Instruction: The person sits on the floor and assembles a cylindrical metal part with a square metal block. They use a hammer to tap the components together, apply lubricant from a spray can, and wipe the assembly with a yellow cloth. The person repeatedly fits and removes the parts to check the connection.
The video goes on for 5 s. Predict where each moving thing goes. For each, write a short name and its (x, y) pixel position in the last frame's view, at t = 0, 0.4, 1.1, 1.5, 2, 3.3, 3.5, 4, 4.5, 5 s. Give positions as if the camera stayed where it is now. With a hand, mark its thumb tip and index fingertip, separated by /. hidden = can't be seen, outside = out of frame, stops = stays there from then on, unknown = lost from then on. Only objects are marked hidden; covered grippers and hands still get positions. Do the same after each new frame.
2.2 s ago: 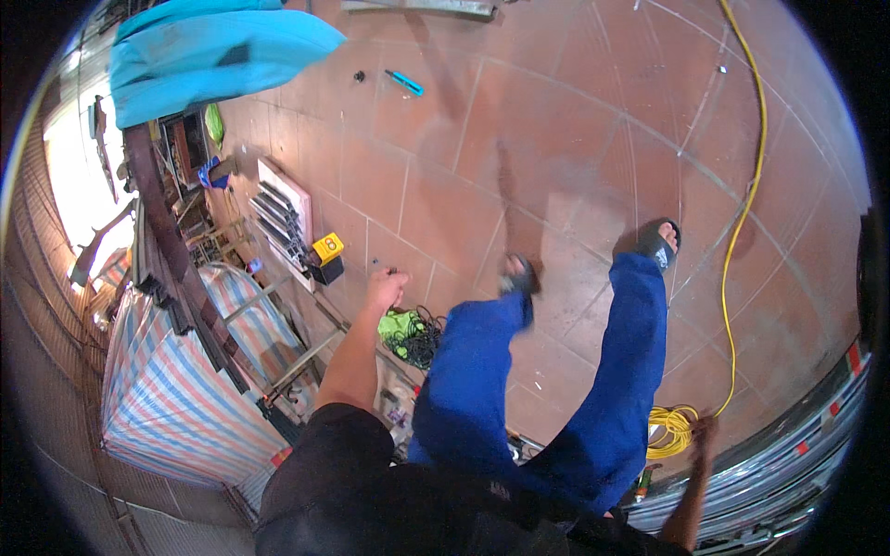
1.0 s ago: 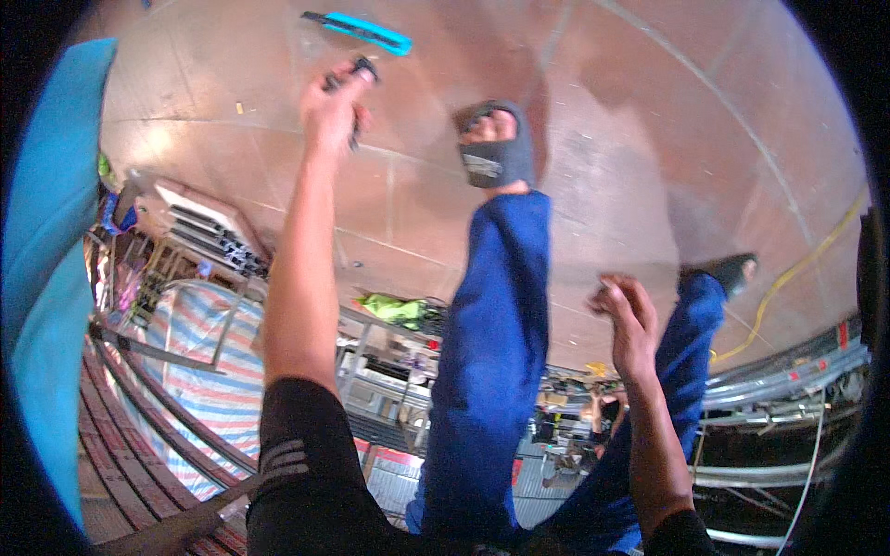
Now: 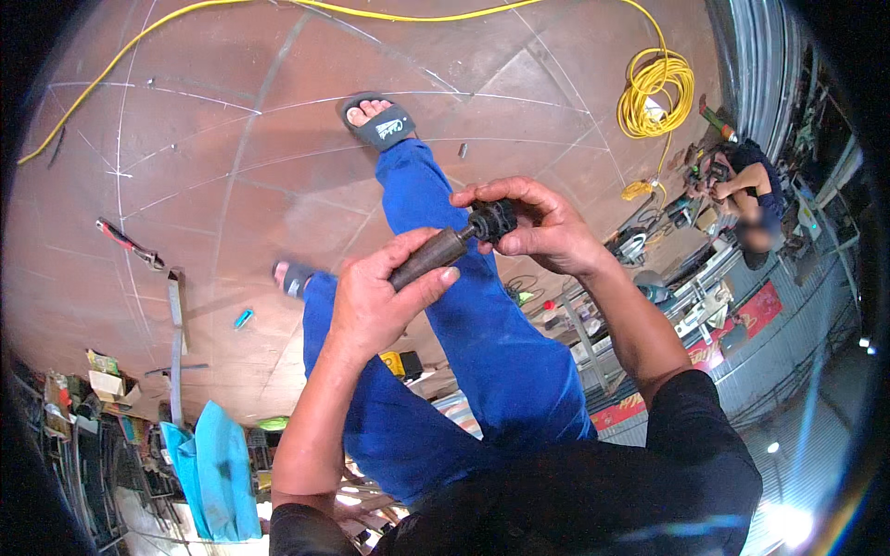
dark metal cylinder with threaded ends: (424, 260) (446, 273) (415, 296) (404, 308) (398, 316) (380, 315) (383, 310) (398, 314) (397, 304) (398, 304)
black plastic star knob: (492, 220) (534, 255) (470, 273) (448, 289) (441, 311) (420, 302) (424, 300) (436, 301) (432, 291) (434, 287)
left hand: (449, 275)/(437, 240) (469, 296)/(442, 297) (430, 313)/(394, 307) (427, 328)/(383, 319) (421, 337)/(381, 326) (396, 335)/(367, 326) (399, 332)/(369, 323) (410, 334)/(385, 322) (411, 325)/(387, 322) (410, 325)/(382, 318)
right hand: (501, 252)/(474, 195) (526, 289)/(505, 240) (464, 273)/(462, 250) (457, 294)/(454, 265) (461, 334)/(436, 282) (440, 324)/(426, 267) (432, 290)/(434, 281) (436, 297)/(448, 295) (457, 313)/(438, 261) (455, 290)/(454, 273)

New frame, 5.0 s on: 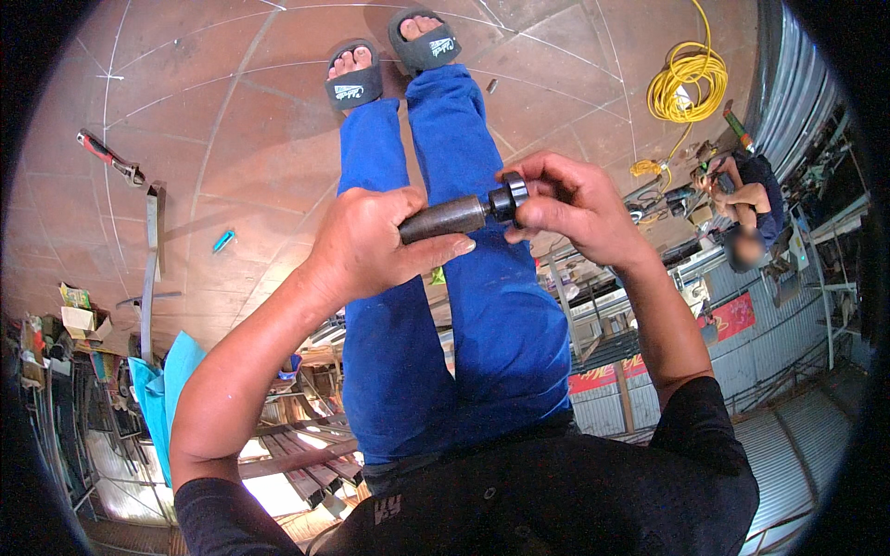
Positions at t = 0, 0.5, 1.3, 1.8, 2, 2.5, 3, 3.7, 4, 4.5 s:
dark metal cylinder with threaded ends: (441, 220) (445, 219) (443, 223) (440, 228) (442, 240) (468, 273) (571, 267) (681, 273) (697, 261) (676, 223)
black plastic star knob: (509, 199) (511, 201) (511, 207) (506, 211) (507, 227) (531, 265) (598, 288) (678, 292) (694, 281) (673, 240)
left hand: (453, 246)/(418, 234) (461, 249)/(416, 236) (457, 252)/(425, 241) (457, 258)/(421, 247) (456, 268)/(415, 256) (477, 298)/(433, 281) (546, 271)/(559, 252) (645, 254)/(664, 226) (682, 254)/(673, 245) (682, 227)/(670, 223)
right hand: (524, 210)/(513, 194) (527, 182)/(505, 178) (554, 165)/(516, 170) (578, 164)/(514, 183) (573, 201)/(522, 204) (530, 300)/(521, 247) (587, 299)/(606, 266) (674, 280)/(682, 279) (696, 276)/(693, 276) (672, 235)/(663, 235)

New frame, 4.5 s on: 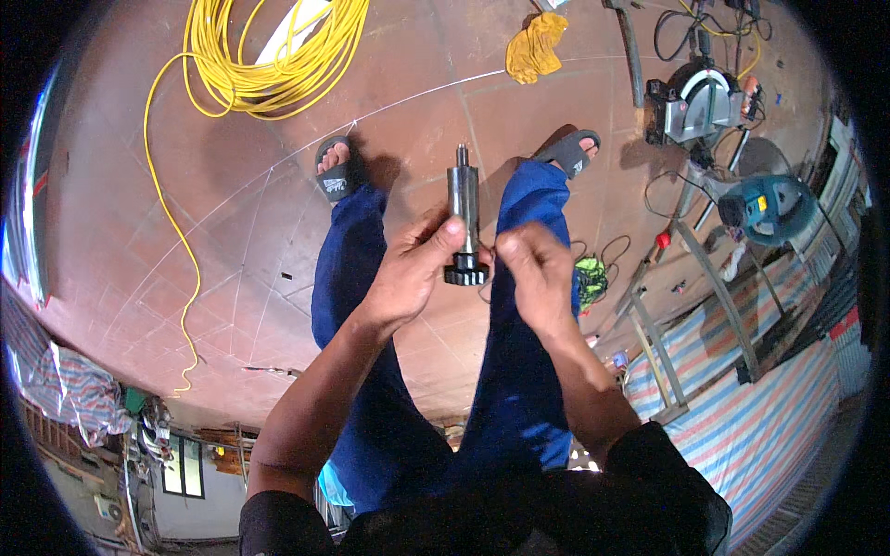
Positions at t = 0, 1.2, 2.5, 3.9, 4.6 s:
dark metal cylinder with threaded ends: (463, 207) (558, 73) (546, 49) (567, 68) (566, 77)
black plastic star knob: (466, 271) (528, 59) (510, 59) (550, 103) (555, 115)
left hand: (457, 217)/(478, 206) (542, 72)/(541, 56) (511, 38)/(523, 51) (555, 79)/(561, 97) (565, 101)/(571, 97)
right hand: (499, 235)/(499, 244) (561, 65)/(556, 81) (574, 40)/(556, 42) (562, 31)/(571, 58) (573, 46)/(561, 49)

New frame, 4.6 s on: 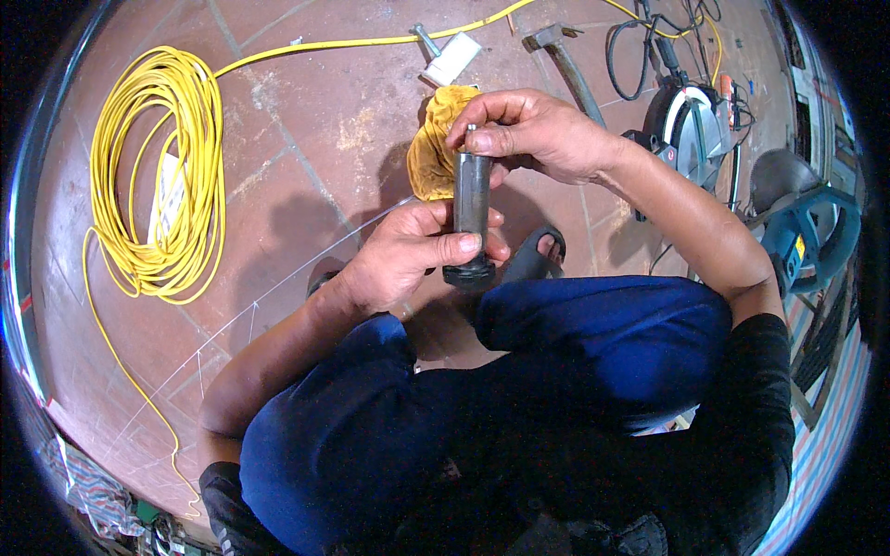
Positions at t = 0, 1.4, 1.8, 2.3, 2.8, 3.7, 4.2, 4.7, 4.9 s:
dark metal cylinder with threaded ends: (471, 195) (359, 116) (420, 141) (418, 124) (405, 125) (353, 124) (338, 130) (359, 82) (404, 26)
black plastic star knob: (469, 270) (260, 124) (489, 114) (490, 110) (482, 113) (416, 117) (396, 115) (440, 68) (517, 26)
left hand: (476, 243)/(495, 223) (321, 109)/(319, 95) (396, 178)/(393, 147) (350, 147)/(354, 163) (345, 151)/(346, 135) (294, 118)/(316, 120) (283, 124)/(306, 124) (299, 69)/(322, 77) outside/(363, 11)
right hand: (465, 132)/(454, 145) (412, 116)/(408, 110) (449, 85)/(452, 105) (460, 70)/(453, 102) (460, 75)/(453, 110) (411, 145)/(405, 110) (431, 78)/(414, 97) (493, 43)/(467, 40) (520, 2)/(489, 34)

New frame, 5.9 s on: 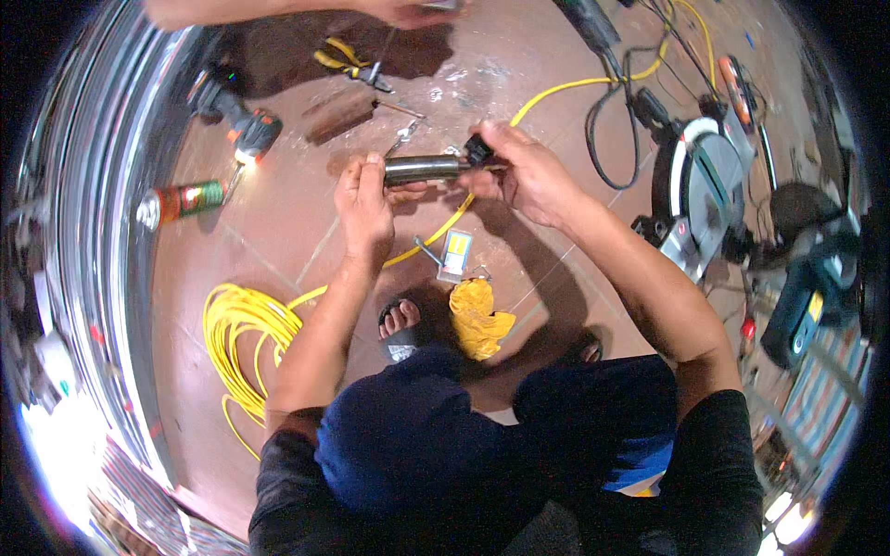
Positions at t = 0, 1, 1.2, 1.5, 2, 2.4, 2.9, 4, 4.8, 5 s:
dark metal cylinder with threaded ends: (420, 170) (396, 256) (396, 244) (392, 240) (362, 219) (362, 213) (370, 220) (440, 271) (466, 273) (468, 271)
black plastic star knob: (477, 149) (571, 193) stops
square metal block with a bore: (479, 9) (457, 50) (431, 51) (442, 61) (454, 159) (440, 213) (448, 218) (439, 208) (456, 196) (457, 187)
left hand: (373, 155)/(388, 163) (365, 227)/(379, 234) (365, 227)/(378, 231) (363, 217)/(379, 223) (332, 210)/(356, 199) (321, 208)/(354, 195) (331, 214)/(356, 201) (458, 259)/(461, 249) (480, 280)/(467, 206) (484, 288)/(472, 209)
right hand: (481, 144)/(475, 137) (439, 35)/(445, 38) (429, 72)/(435, 29) (438, 81)/(460, 52) (461, 174)/(454, 137) (473, 215)/(436, 185) (468, 177)/(425, 194) (462, 183)/(440, 183) (481, 161)/(447, 170) (482, 150)/(440, 159)

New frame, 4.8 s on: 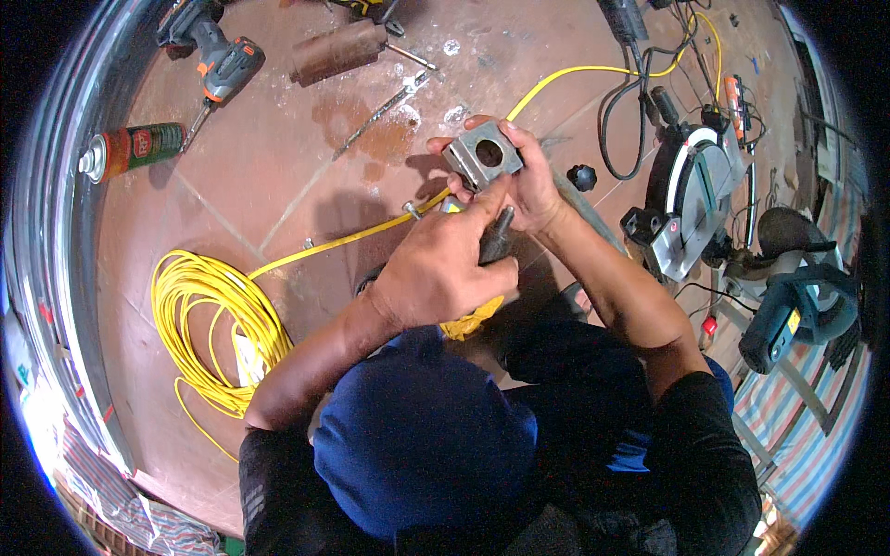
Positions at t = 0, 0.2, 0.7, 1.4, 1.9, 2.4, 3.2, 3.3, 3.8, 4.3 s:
dark metal cylinder with threaded ends: (491, 246) (494, 245) (500, 237) (425, 115) (427, 155) (436, 166) (431, 149) (432, 148) stops
square metal block with a bore: (483, 156) (483, 147) (483, 139) (475, 100) (452, 121) (463, 124) (445, 130) stops
left hand: (508, 256)/(497, 169) (513, 266)/(503, 173) (506, 266)/(526, 224) (430, 125)/(406, 91) (451, 182)/(396, 134) (472, 197)/(410, 144) (457, 173)/(406, 134) (458, 173)/(407, 134) (457, 166)/(410, 134) (451, 160)/(405, 138)
right hand: (509, 122)/(467, 125) (511, 110)/(460, 112) (509, 104)/(454, 107) (505, 73)/(454, 69) (482, 88)/(435, 89) (487, 89)/(439, 90) (466, 97)/(435, 94) (465, 98)/(435, 94) (467, 99)/(442, 93) (461, 109)/(447, 98)

